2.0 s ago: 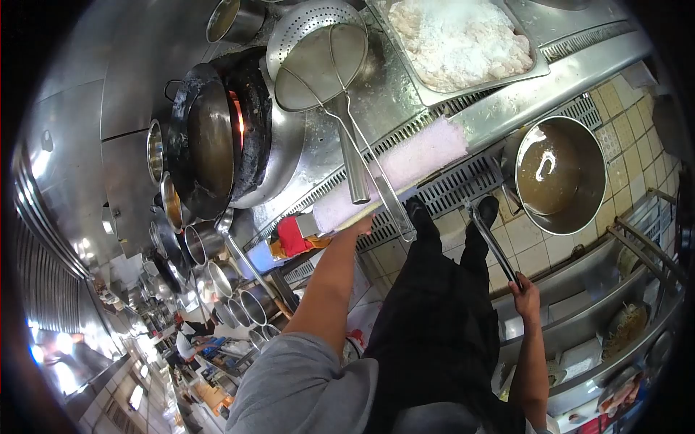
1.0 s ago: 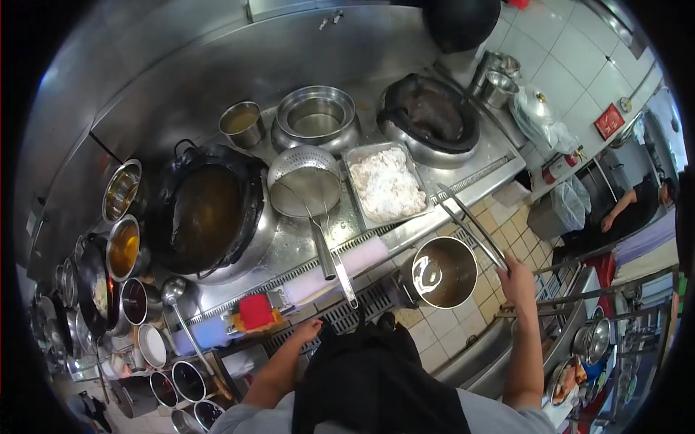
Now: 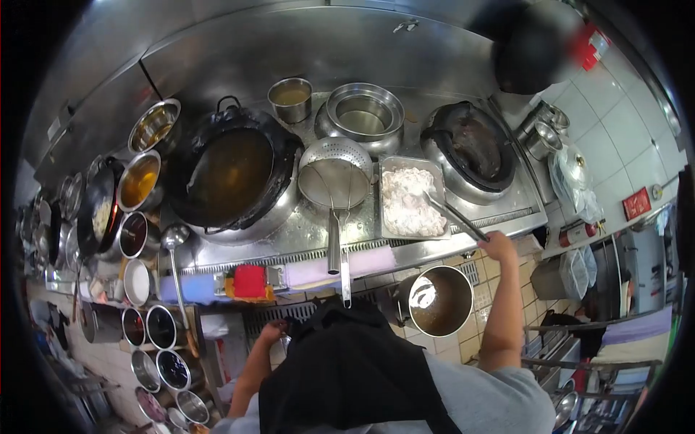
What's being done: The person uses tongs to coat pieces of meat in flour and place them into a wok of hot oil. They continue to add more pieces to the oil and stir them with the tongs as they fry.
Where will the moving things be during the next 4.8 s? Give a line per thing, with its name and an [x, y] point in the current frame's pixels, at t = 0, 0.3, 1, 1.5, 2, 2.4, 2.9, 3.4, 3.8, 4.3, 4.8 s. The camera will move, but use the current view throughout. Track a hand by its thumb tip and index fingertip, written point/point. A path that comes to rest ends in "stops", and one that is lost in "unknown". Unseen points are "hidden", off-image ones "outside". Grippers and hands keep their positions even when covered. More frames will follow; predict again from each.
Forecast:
metal tongs: [458, 219] [452, 225] [337, 167] [281, 150] [447, 203] [431, 183] [265, 170] [412, 169] [432, 215] [453, 208] [447, 201]
floured meat piece: hidden [422, 203] [272, 140] [219, 172] [219, 172] [219, 172] hidden hidden hidden hidden hidden
floured meat piece: hidden hidden hidden hidden hidden [379, 153] [221, 174] hidden hidden hidden hidden
left hand: [286, 323]/[285, 323] [273, 313]/[272, 313] [261, 338]/[259, 334] [266, 346]/[265, 344] [265, 329]/[265, 324] [272, 308]/[273, 306] [262, 343]/[260, 341] [276, 349]/[276, 344] [280, 313]/[280, 311] [288, 324]/[287, 324] [292, 322]/[291, 320]
right hand: [479, 240]/[486, 235] [476, 252]/[483, 241] [390, 199]/[391, 176] [320, 175]/[324, 160] [475, 218]/[479, 209] [465, 211]/[469, 196] [304, 179]/[305, 165] [444, 194]/[448, 181] [458, 224]/[460, 216] [482, 222]/[486, 211] [479, 211]/[481, 201]

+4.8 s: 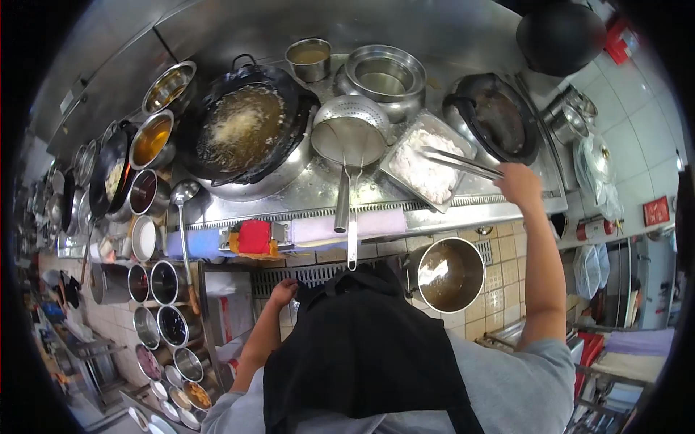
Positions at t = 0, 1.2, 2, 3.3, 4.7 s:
metal tongs: [465, 165] [448, 153] [344, 129] [450, 144] [450, 157]
left hand: [296, 283]/[296, 281] [281, 306]/[282, 302] [269, 303]/[269, 301] [283, 279]/[284, 277] [279, 279]/[279, 275]
right hand: [497, 180]/[501, 169] [479, 162]/[483, 152] [393, 149]/[393, 131] [482, 179]/[488, 163] [476, 168]/[482, 163]

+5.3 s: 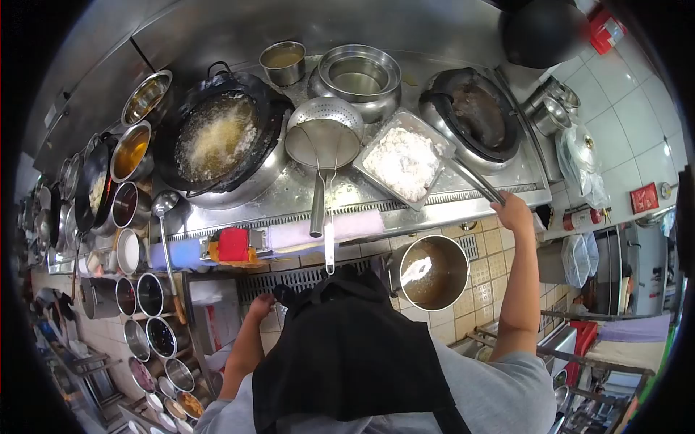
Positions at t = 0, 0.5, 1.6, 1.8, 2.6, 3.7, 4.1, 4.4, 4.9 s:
metal tongs: [475, 180] [437, 159] [435, 175] [440, 170] [449, 162] [300, 115] [272, 92] [420, 126] [455, 151]
left hand: [274, 297]/[274, 296] [241, 273]/[245, 270] [206, 212]/[195, 189] [206, 212]/[195, 191] [235, 237]/[224, 227] [278, 311]/[276, 311] [276, 326]/[277, 324] [285, 323]/[286, 323] [286, 288]/[287, 287]
right hand: [492, 205]/[499, 192] [469, 185]/[476, 167] [476, 175]/[476, 164] [483, 175]/[478, 161] [483, 184]/[485, 169] [344, 132]/[348, 114] [311, 112]/[321, 95] [459, 133]/[458, 117] [491, 162]/[492, 151]

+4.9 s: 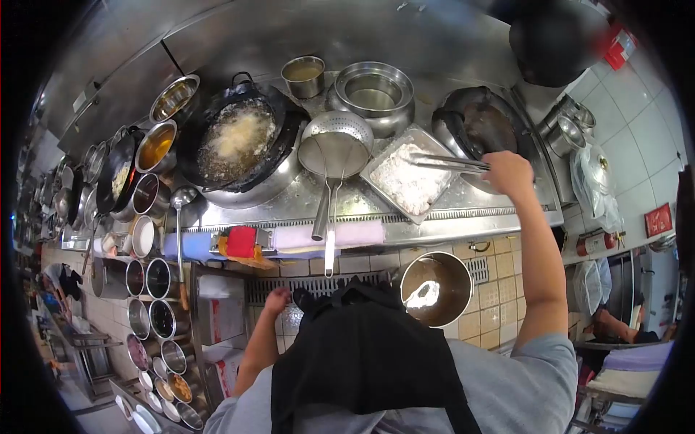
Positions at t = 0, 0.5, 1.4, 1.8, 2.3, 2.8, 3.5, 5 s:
metal tongs: [452, 164] [300, 134] [436, 179] [428, 181] [459, 179] [434, 197] [470, 169] [266, 159]
floured meat piece: [407, 156] [250, 133] hidden hidden hidden hidden hidden hidden
left hand: [287, 288]/[289, 289] [276, 316]/[276, 314] [286, 290]/[287, 290] [300, 312]/[300, 310] [299, 301]/[299, 301] [305, 305]/[305, 304] [301, 303]/[300, 302] [279, 312]/[278, 310]
right hand: [488, 174]/[489, 164] [341, 140]/[344, 125] [474, 168]/[469, 155] [458, 165]/[452, 155] [493, 196]/[495, 181] [467, 199]/[469, 193] [502, 196]/[506, 183] [294, 162]/[303, 154]

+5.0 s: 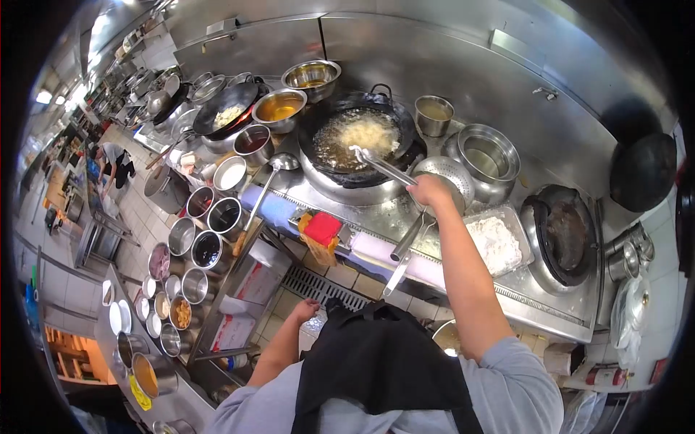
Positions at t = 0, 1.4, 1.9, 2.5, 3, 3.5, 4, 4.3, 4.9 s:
metal tongs: [390, 170] [525, 231] [382, 155] [512, 237] [500, 242] [498, 240] [494, 210] [482, 245] [457, 188]
floured meat piece: hidden [491, 197] [345, 147] hidden hidden hidden hidden hidden hidden
left hand: [319, 304]/[318, 302] [311, 323]/[313, 324] [307, 314]/[307, 313] [320, 326]/[322, 324] [347, 292]/[346, 290] [293, 333]/[295, 333] [281, 302]/[283, 301] [270, 325]/[272, 324] [274, 308]/[277, 308]
right hand: [413, 185]/[421, 183] [543, 260]/[550, 250] [409, 170]/[414, 165] [531, 258]/[539, 250] [518, 261]/[525, 252] [516, 260]/[526, 251] [515, 242]/[525, 232] [507, 249]/[510, 247] [478, 223]/[490, 206]

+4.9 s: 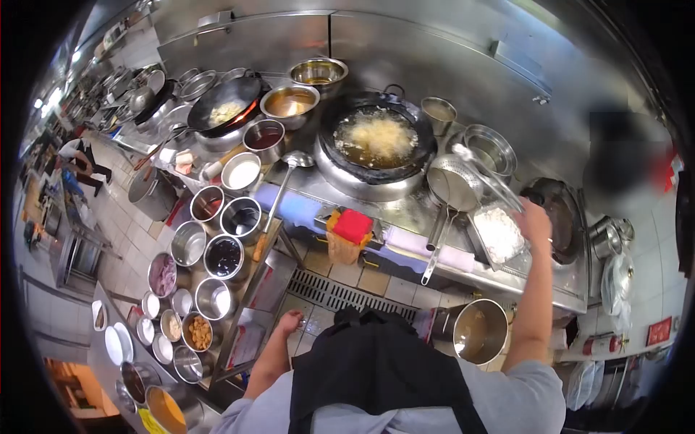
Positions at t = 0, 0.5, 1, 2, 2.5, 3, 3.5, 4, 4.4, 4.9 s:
metal tongs: [494, 182] [418, 149] [536, 242] [519, 261] [514, 249] [536, 243] [533, 242] [538, 231] [435, 155] [421, 127]
floured meat piece: hidden hidden hidden hidden hidden hidden hidden [513, 205] [399, 133] hidden
left hand: [300, 313]/[301, 313] [301, 337]/[300, 336] [330, 314]/[330, 314] [485, 260]/[486, 262] [488, 261]/[488, 263] [374, 328]/[370, 325] [352, 318]/[350, 318] [343, 313]/[341, 313] [320, 323]/[319, 324] [298, 351]/[300, 352]
right hand: [514, 211]/[520, 197] [442, 174]/[446, 166] [556, 237]/[561, 229] [529, 266]/[535, 270] [518, 267]/[512, 278] [546, 263]/[550, 259] [553, 251]/[555, 246] [553, 247]/[557, 238] [461, 172]/[464, 170] [434, 148]/[440, 152]

